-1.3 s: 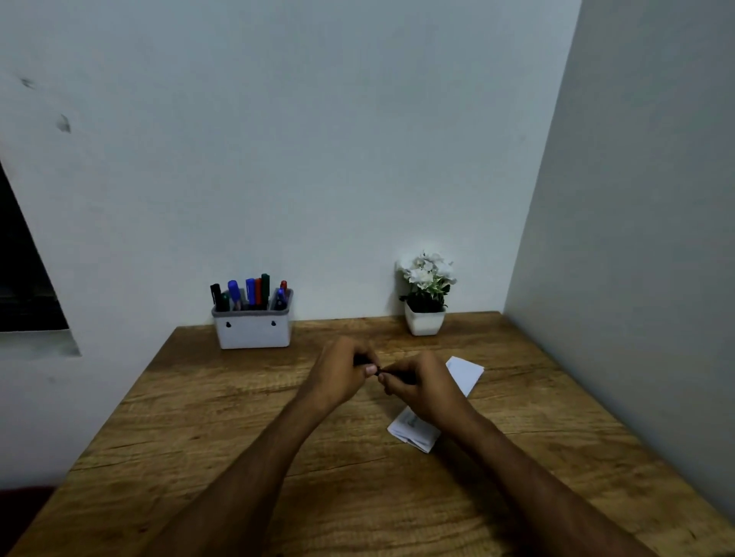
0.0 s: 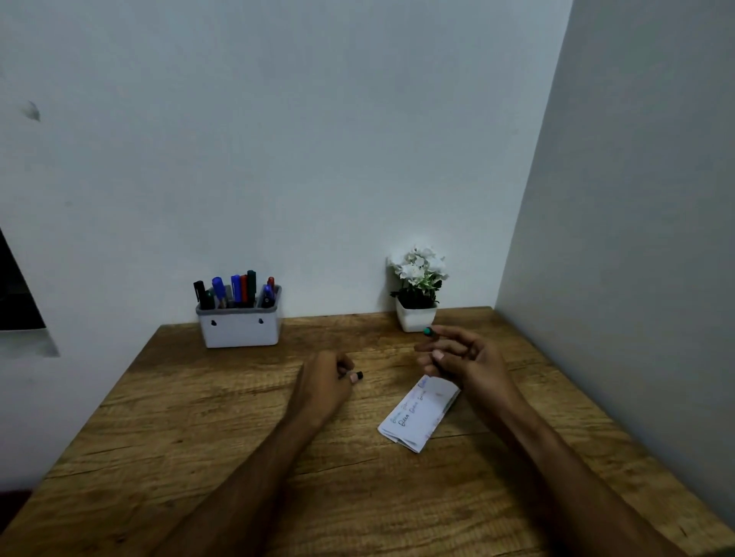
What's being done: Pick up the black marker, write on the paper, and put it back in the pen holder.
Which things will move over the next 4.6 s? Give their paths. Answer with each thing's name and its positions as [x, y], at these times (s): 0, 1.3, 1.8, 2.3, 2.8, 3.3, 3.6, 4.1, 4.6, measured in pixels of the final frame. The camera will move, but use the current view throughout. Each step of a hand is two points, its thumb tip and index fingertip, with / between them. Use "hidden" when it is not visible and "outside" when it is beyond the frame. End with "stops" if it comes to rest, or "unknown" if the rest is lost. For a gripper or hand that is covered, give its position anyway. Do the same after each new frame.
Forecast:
black marker with green end: [436, 340] [460, 363] [461, 365] [462, 363] [465, 360] [468, 359] [470, 350] [450, 348] [434, 354]
left hand: [356, 373]/[352, 362] [425, 411]/[424, 383] [425, 412]/[422, 384] [425, 411]/[422, 379] [427, 411]/[422, 378] [426, 411]/[421, 377] [417, 392]/[416, 366] [350, 378]/[355, 365] [356, 370]/[365, 364]
right hand: [438, 353]/[429, 332] [435, 379]/[431, 379] [436, 379]/[434, 382] [439, 378]/[435, 381] [439, 374]/[437, 374] [441, 372]/[440, 372] [442, 353]/[441, 360] [426, 353]/[426, 352] [418, 351]/[415, 353]

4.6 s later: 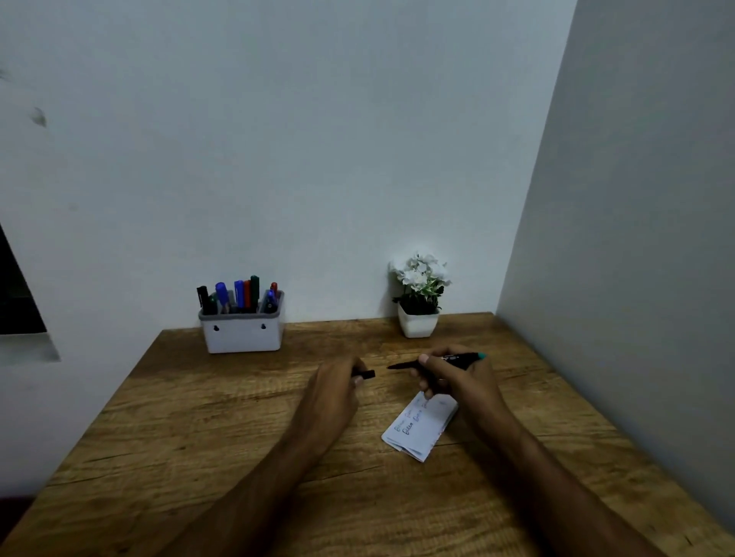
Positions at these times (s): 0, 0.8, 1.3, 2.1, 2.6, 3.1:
black marker with green end: [438, 361] [434, 364] [414, 366] [321, 343] [297, 263] [279, 289]
black marker cap: [363, 374] [386, 371] [367, 367] [317, 317] [306, 248] [281, 282]
left hand: [359, 376]/[368, 371] [379, 373]/[404, 359] [375, 377]/[386, 359] [318, 335]/[314, 320] [275, 335]/[266, 314] [272, 338]/[267, 316]
right hand: [421, 358]/[418, 359] [412, 363]/[412, 368] [411, 367]/[406, 362] [319, 336]/[318, 332] [298, 266]/[300, 261] [286, 292]/[284, 291]

